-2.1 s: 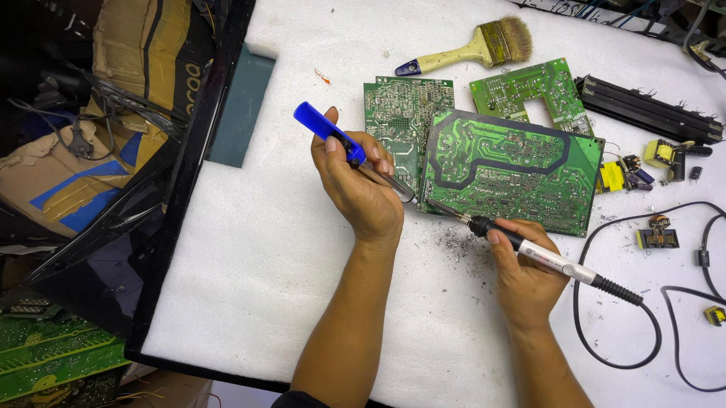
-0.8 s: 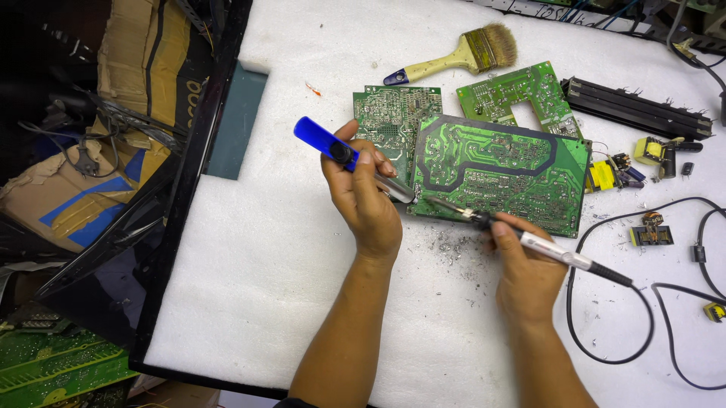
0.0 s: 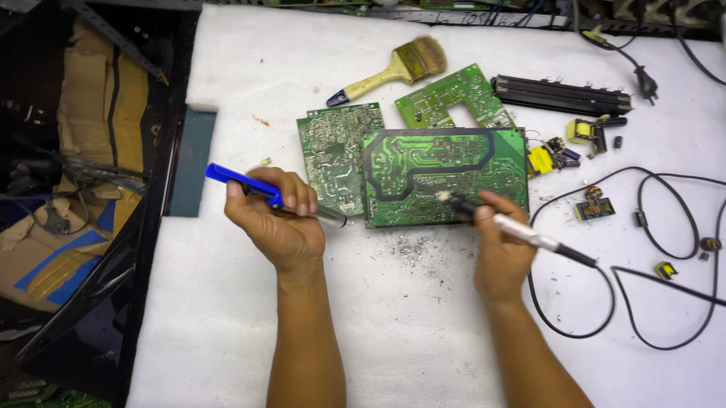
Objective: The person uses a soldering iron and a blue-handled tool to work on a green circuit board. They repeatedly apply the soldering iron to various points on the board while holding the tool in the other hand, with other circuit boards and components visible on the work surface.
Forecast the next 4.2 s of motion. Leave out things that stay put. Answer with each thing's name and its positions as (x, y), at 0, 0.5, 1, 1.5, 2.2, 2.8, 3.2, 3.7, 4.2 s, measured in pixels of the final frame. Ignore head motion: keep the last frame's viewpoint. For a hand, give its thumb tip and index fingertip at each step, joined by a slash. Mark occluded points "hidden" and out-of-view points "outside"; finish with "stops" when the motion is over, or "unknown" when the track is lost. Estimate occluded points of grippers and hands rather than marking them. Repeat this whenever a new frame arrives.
soldering iron with white and black handle: (507, 224) (578, 202) (603, 209) (560, 204) (598, 208) (552, 206) (567, 203) (572, 206) (556, 207)
blue-handled desoldering pump: (277, 197) (303, 182) (344, 156) (363, 153) (354, 168) (365, 166) (385, 189) (386, 196) (363, 190)
large green circuit board with black outline: (446, 177) (446, 177) (446, 177) (446, 177) (446, 177) (446, 177) (448, 177) (442, 174) (441, 162)
left hand: (227, 186)/(276, 184) (270, 171)/(282, 141) (342, 152)/(321, 126) (360, 150)/(345, 123) (328, 156)/(363, 146) (371, 156)/(374, 143) (433, 223)/(389, 145) (416, 230)/(392, 142) (404, 207)/(357, 141)
right hand: (483, 206)/(485, 194) (562, 182)/(559, 183) (590, 191)/(580, 191) (546, 187)/(536, 189) (582, 189)/(576, 194) (534, 192)/(528, 195) (549, 185)/(539, 190) (555, 187)/(544, 195) (538, 189)/(529, 196)

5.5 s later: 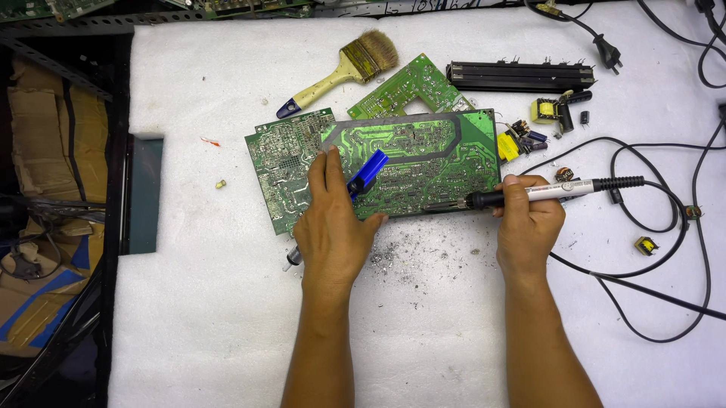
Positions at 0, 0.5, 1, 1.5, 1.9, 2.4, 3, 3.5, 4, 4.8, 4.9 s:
soldering iron with white and black handle: (532, 194) (534, 193) (531, 194) (531, 192) (524, 192) (521, 196) (511, 205) (518, 204) (566, 185) (545, 189) (549, 190)
blue-handled desoldering pump: (340, 205) (343, 203) (342, 202) (344, 203) (341, 203) (346, 177) (363, 175) (367, 176) (413, 194) (314, 195) (321, 194)
left hand: (382, 223)/(331, 149) (382, 222)/(332, 150) (381, 222)/(333, 152) (381, 222)/(336, 153) (380, 216)/(337, 155) (355, 174)/(352, 142) (375, 169)/(372, 143) (380, 169)/(376, 145) (432, 191)/(439, 167) (288, 180)/(285, 148) (290, 179)/(296, 146)
right hand: (512, 178)/(503, 189) (513, 177)/(505, 190) (512, 178)/(504, 191) (507, 177)/(499, 188) (495, 184)/(492, 195) (490, 187)/(488, 193) (470, 202)/(470, 200) (484, 195)/(471, 201) (544, 170)/(521, 175) (521, 176)/(502, 190) (525, 176)/(506, 187)

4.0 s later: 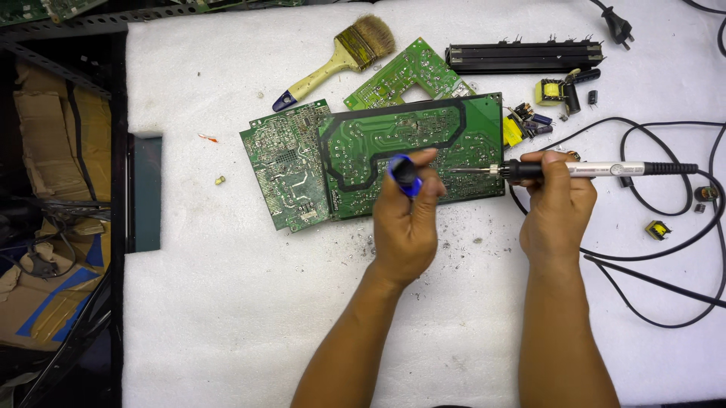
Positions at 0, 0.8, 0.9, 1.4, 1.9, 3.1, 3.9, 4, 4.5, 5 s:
soldering iron with white and black handle: (571, 170) (549, 175) (553, 176) (564, 176) (530, 181) (541, 180) (534, 172) (534, 173) (535, 180) (545, 173)
blue-handled desoldering pump: (410, 185) (309, 188) (316, 187) (346, 177) (346, 175) (361, 176) (357, 181) (360, 180) (367, 178) (378, 176)
left hand: (428, 181)/(435, 156) (282, 175)/(278, 142) (284, 173)/(289, 140) (349, 173)/(338, 139) (353, 167)/(347, 138) (368, 169)/(366, 138) (362, 174)/(358, 141) (364, 172)/(360, 141) (374, 177)/(358, 140) (389, 175)/(373, 140)
right hand: (547, 156)/(524, 161) (523, 162)/(504, 177) (528, 162)/(508, 174) (523, 161)/(521, 164) (492, 175)/(493, 182) (500, 175)/(499, 185) (486, 174)/(492, 171) (486, 186)/(491, 182) (488, 190)/(493, 180) (508, 167)/(507, 172)

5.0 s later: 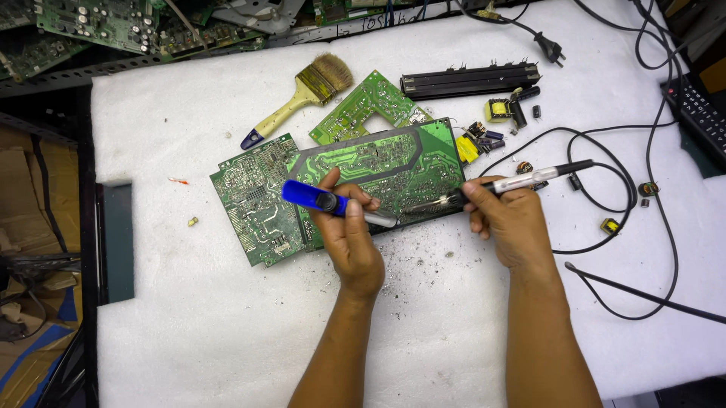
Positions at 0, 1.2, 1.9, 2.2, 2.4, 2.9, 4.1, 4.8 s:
soldering iron with white and black handle: (500, 186) (541, 180) (573, 161) (577, 168) (567, 167) (564, 167) (563, 174) (563, 184)
blue-handled desoldering pump: (343, 206) (261, 229) (350, 200) (394, 190) (396, 193) (403, 189) stops
left hand: (353, 204)/(335, 172) (222, 227)/(233, 191) (362, 196)/(336, 168) (382, 187)/(379, 160) (389, 187)/(386, 165) (405, 186)/(396, 160) (415, 184)/(404, 158) (409, 184)/(397, 157)
right hand: (466, 184)/(467, 188) (510, 163)/(517, 169) (551, 144)/(541, 164) (557, 149)/(550, 166) (543, 152)/(538, 167) (538, 156)/(533, 171) (530, 163)/(532, 176) (520, 186)/(528, 182)

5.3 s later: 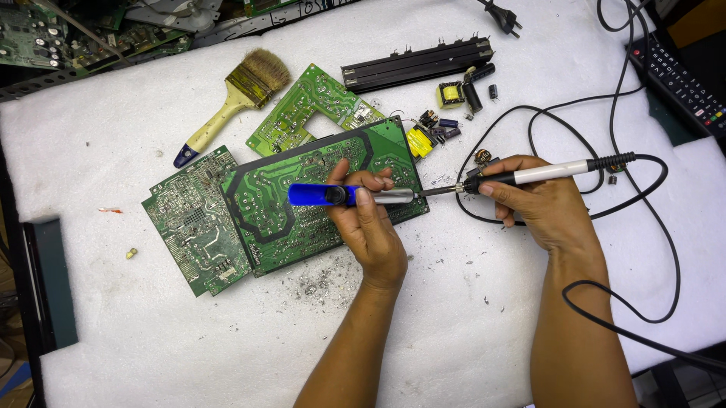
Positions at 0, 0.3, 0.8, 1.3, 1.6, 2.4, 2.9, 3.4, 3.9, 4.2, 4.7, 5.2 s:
soldering iron with white and black handle: (524, 176) (547, 165) (534, 162) (530, 163) (529, 163) (523, 169) (522, 172) (547, 164) (529, 167) (528, 167) stops
blue-handled desoldering pump: (354, 196) (369, 196) (308, 212) (324, 199) (338, 196) (344, 192) (346, 193) (364, 192) (309, 209) (314, 200) (331, 193) (338, 188)
left hand: (358, 194)/(343, 163) (379, 195)/(368, 165) (231, 226)/(322, 223) (296, 197)/(304, 168) (316, 200)/(325, 168) (329, 197)/(332, 166) (334, 198)/(335, 166) (369, 191)/(362, 167) (235, 224)/(317, 216) (292, 190)/(289, 166) (308, 192)/(315, 162) (324, 192)/(324, 160)
right hand: (480, 188)/(486, 175) (507, 162)/(510, 158) (503, 150)/(501, 166) (496, 155)/(493, 168) (495, 154)/(492, 166) (477, 170)/(482, 170) (475, 176)/(480, 172) (508, 157)/(508, 159) (490, 163)/(492, 169) (488, 164)/(490, 171) (488, 165)/(490, 171) (481, 176)/(486, 173)

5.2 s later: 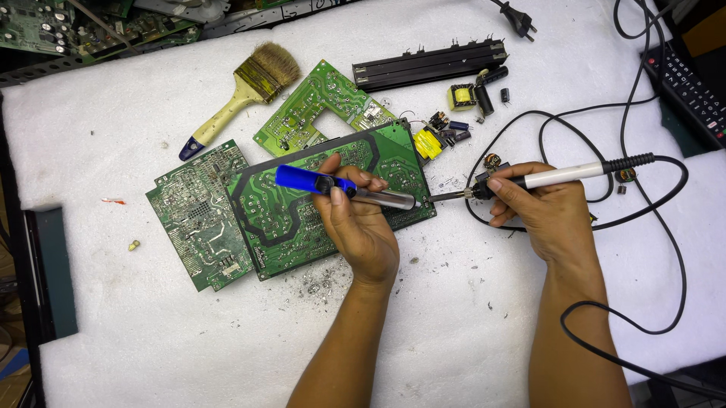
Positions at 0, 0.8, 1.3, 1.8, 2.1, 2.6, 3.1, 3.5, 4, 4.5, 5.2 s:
soldering iron with white and black handle: (538, 179) (534, 178) (532, 177) (540, 185) (574, 170) (539, 176) (540, 174) (537, 175) (535, 179) (534, 185) (552, 171)
blue-handled desoldering pump: (347, 188) (353, 187) (354, 187) (363, 190) (379, 190) (321, 197) (326, 189) (342, 187) (349, 185) (354, 184) (343, 184)
left hand: (333, 191)/(333, 159) (346, 193)/(340, 162) (346, 193)/(340, 162) (364, 193)/(354, 164) (390, 189)/(379, 160) (278, 183)/(312, 163) (298, 187)/(308, 155) (331, 187)/(327, 156) (344, 188)/(334, 157) (350, 188)/(339, 157) (335, 181)/(335, 153)
right hand: (490, 180)/(495, 178) (487, 177)/(490, 178) (488, 182)/(488, 178) (495, 194)/(494, 178) (537, 161)/(531, 162) (498, 170)/(496, 176) (499, 168)/(498, 175) (497, 169)/(495, 175) (488, 184)/(491, 178) (485, 192)/(486, 179) (514, 159)/(513, 167)

